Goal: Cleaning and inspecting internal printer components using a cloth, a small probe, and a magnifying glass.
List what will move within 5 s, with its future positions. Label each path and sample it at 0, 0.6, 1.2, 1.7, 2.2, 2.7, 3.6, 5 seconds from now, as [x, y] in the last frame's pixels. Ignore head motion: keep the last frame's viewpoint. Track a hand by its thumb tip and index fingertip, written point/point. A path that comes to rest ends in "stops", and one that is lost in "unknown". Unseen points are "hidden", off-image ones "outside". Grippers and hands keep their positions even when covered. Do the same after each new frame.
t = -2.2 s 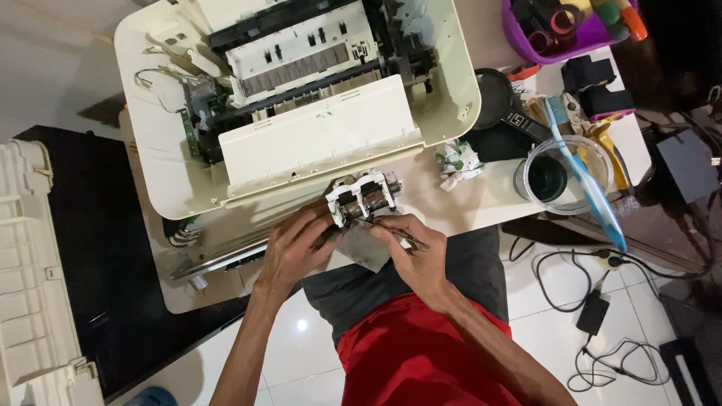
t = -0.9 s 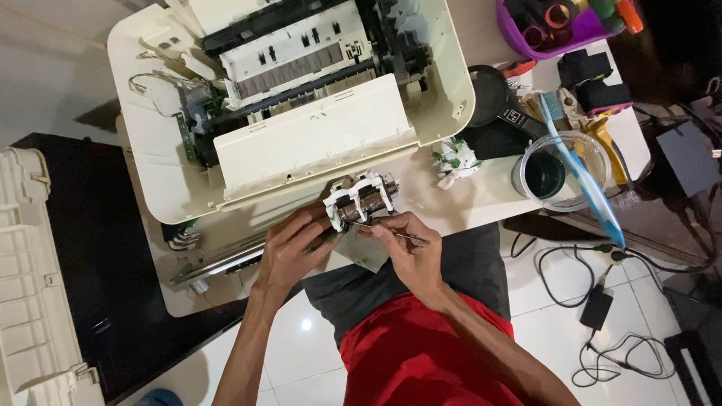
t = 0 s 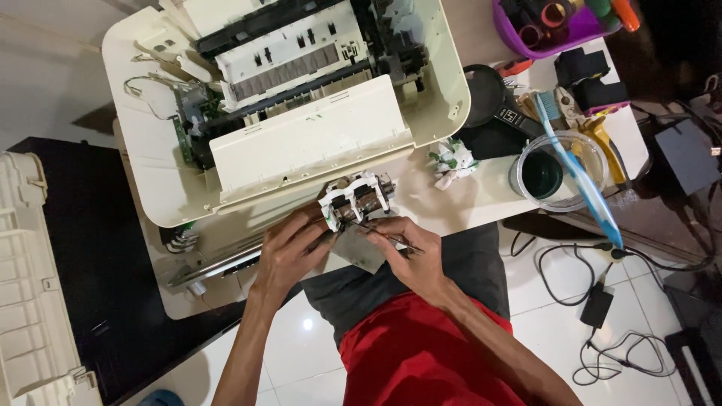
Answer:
thin metal probe: [388, 237] [385, 240] [388, 244] [369, 241] [351, 238] [351, 239] [350, 241] [346, 251]
left hand: [330, 235]/[328, 234] [332, 233]/[327, 235] [334, 232]/[327, 236] [327, 229]/[323, 221] [325, 227]/[330, 215] [334, 229]/[330, 212] [322, 230]/[325, 212] [326, 225]/[324, 220]
right hand: [373, 233]/[378, 228] [375, 229]/[374, 229] [367, 240]/[366, 227] [385, 239]/[374, 243] [354, 234]/[341, 217] [345, 228]/[338, 209] [352, 226]/[340, 217] [353, 220]/[342, 218]

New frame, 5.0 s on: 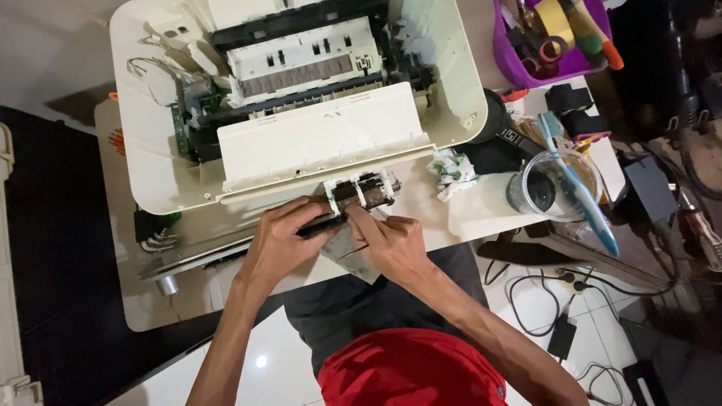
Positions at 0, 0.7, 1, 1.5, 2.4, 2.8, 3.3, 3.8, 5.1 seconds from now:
thin metal probe: [357, 249] [360, 245] [369, 245] [367, 244] [366, 241] [372, 252] [371, 250] [364, 248] hidden
left hand: [338, 219]/[338, 213] [333, 215]/[325, 220] [337, 217]/[332, 222] [337, 214]/[335, 217] [335, 215]/[332, 219] [339, 215]/[334, 225] [339, 219]/[335, 229] [334, 223]/[329, 219] [355, 237]/[341, 219]
right hand: [366, 217]/[353, 215] [360, 215]/[349, 218] [367, 214]/[360, 225] [361, 212]/[374, 233] [366, 213]/[352, 210] [371, 224]/[372, 227] [373, 224]/[366, 228] [380, 226]/[352, 215] [400, 216]/[399, 202]

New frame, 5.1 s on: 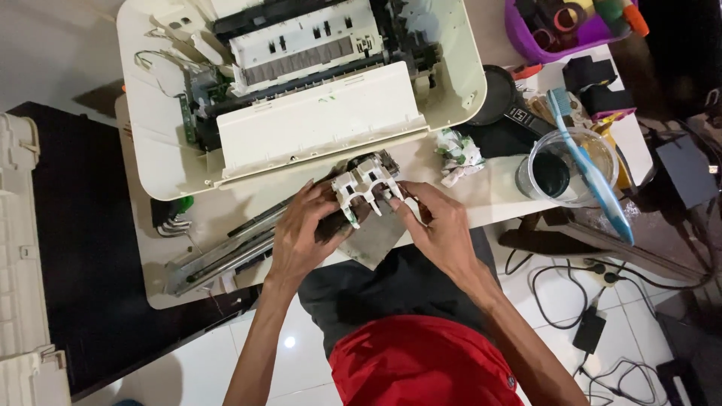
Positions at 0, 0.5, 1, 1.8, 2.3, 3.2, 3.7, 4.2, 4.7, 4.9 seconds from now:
thin metal probe: hidden hidden [452, 234] [437, 233] [435, 235] [431, 239] [405, 247] [376, 255] [360, 233] [355, 228]
left hand: [353, 223]/[338, 205] [361, 230]/[347, 206] [368, 273]/[366, 255] [362, 266]/[360, 242] [351, 236]/[351, 235] [364, 234]/[349, 165] [350, 230]/[342, 168] [346, 213]/[349, 163] [340, 203]/[340, 196] [330, 230]/[321, 197]
right hand: [396, 202]/[395, 187] [401, 206]/[399, 191] [422, 222]/[423, 213] [410, 226]/[416, 224] [440, 213]/[425, 233] [416, 237]/[408, 240] [427, 224]/[419, 240] [379, 225]/[378, 237] [370, 213]/[365, 221] [370, 208]/[349, 202]

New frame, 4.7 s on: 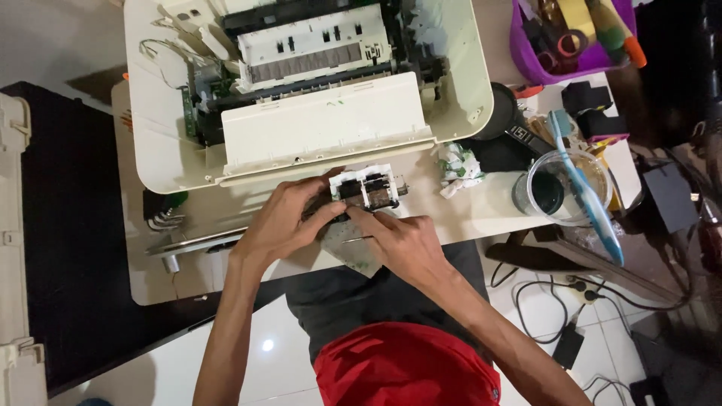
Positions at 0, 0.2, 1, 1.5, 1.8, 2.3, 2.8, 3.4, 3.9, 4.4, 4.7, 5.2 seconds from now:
thin metal probe: [361, 238] [356, 233] [461, 231] [380, 234] [345, 237] [312, 236] [296, 211] [307, 208] stops
left hand: [344, 207]/[343, 199] [329, 233]/[323, 200] [325, 224]/[338, 208] [325, 227]/[329, 209] [322, 227]/[325, 221] [312, 215]/[311, 229] [296, 200]/[308, 213] [299, 211]/[312, 202] [312, 206]/[320, 200] stops
right hand: [373, 218]/[367, 226] [373, 214]/[351, 206] [480, 212]/[426, 222] [393, 261]/[374, 245] [355, 254]/[344, 236] [322, 242]/[328, 238] [367, 209]/[373, 159] [369, 203]/[378, 159] [369, 208]/[379, 163] stops

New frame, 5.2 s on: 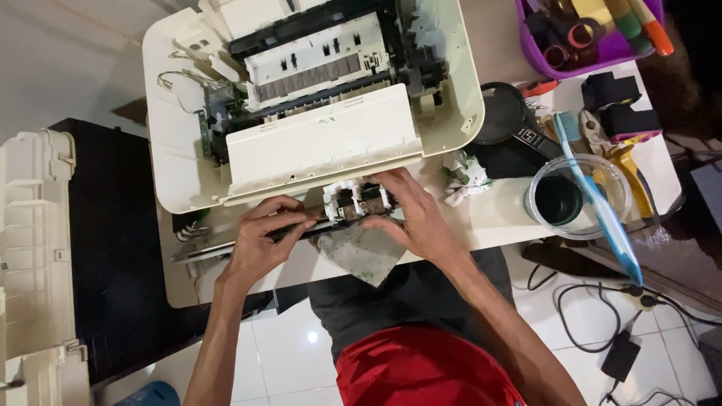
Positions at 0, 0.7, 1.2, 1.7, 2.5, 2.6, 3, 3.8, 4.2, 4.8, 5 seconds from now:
white print-head carriage on metal rail: [344, 204] [343, 204] [344, 203] [343, 204] [344, 205] [344, 205] [343, 205] [347, 221] stops
thin metal probe: [309, 221] [309, 220] [300, 221] [312, 223] [312, 226] [312, 228] [313, 238] [316, 255] [312, 266] stops
left hand: [310, 221]/[313, 217] [309, 222]/[310, 215] [315, 224]/[315, 217] [306, 230]/[317, 231] [311, 231]/[316, 237] [310, 233]/[315, 238] [307, 242]/[320, 237] [318, 251]/[326, 242] [318, 251]/[327, 238] [322, 245]/[321, 241] [323, 243]/[325, 240]
right hand: [364, 222]/[370, 177] [362, 223]/[370, 177] [365, 222]/[370, 179] [367, 217]/[373, 177] [371, 215]/[379, 174] [371, 215]/[379, 174] [373, 216]/[381, 174] [362, 238]/[371, 196] [363, 238]/[373, 196] stops

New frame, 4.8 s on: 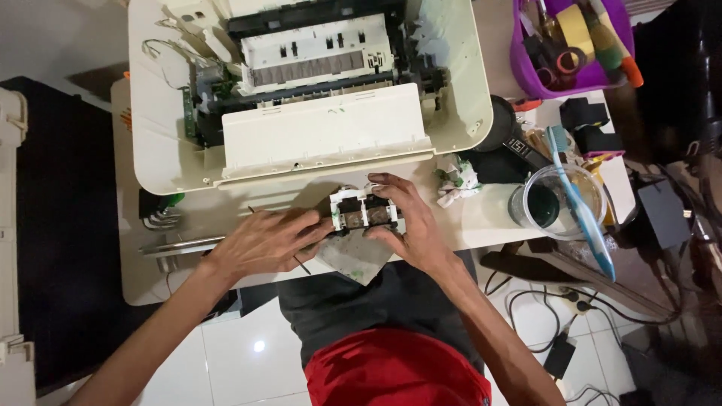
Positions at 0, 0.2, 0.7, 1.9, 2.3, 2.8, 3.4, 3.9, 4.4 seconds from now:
thin metal probe: [299, 262] [301, 261] [295, 256] [313, 253] [308, 244] [311, 238] stops
left hand: [318, 238]/[316, 234] [318, 236]/[320, 233] [315, 238]/[322, 226] [311, 245]/[345, 225] [322, 242]/[347, 223] [321, 238]/[344, 221] [318, 238]/[345, 223] [317, 244]/[338, 226] [318, 241]/[338, 223]
right hand: [363, 229]/[375, 186] [362, 227]/[377, 184] [360, 229]/[365, 199] [357, 235]/[339, 231] stops

